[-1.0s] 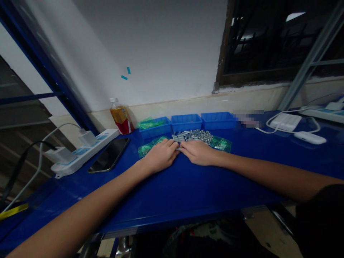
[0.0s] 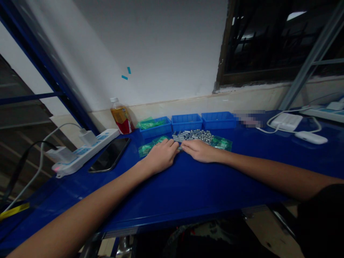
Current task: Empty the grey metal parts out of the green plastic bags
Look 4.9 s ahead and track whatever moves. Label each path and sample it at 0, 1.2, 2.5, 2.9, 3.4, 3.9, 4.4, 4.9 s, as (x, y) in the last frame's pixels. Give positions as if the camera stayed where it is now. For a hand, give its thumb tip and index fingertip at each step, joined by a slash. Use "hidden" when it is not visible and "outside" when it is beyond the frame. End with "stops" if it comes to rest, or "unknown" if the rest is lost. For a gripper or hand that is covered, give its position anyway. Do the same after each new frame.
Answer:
right hand: (182, 148)/(184, 153) (182, 149)/(183, 152) (182, 148)/(186, 153) (183, 149)/(185, 153) (180, 152)/(180, 148) stops

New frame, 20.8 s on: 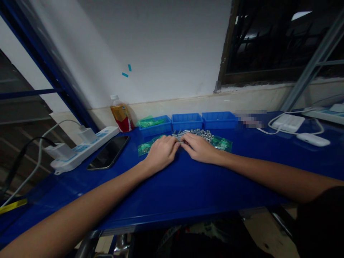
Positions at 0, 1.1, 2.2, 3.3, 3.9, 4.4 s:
small grey metal rod: (180, 142) (180, 141) (182, 135) hidden hidden hidden
right hand: (182, 145)/(181, 146) (181, 145)/(181, 143) (185, 137)/(185, 136) (178, 153)/(179, 147) (180, 149)/(182, 148) (181, 147)/(181, 145)

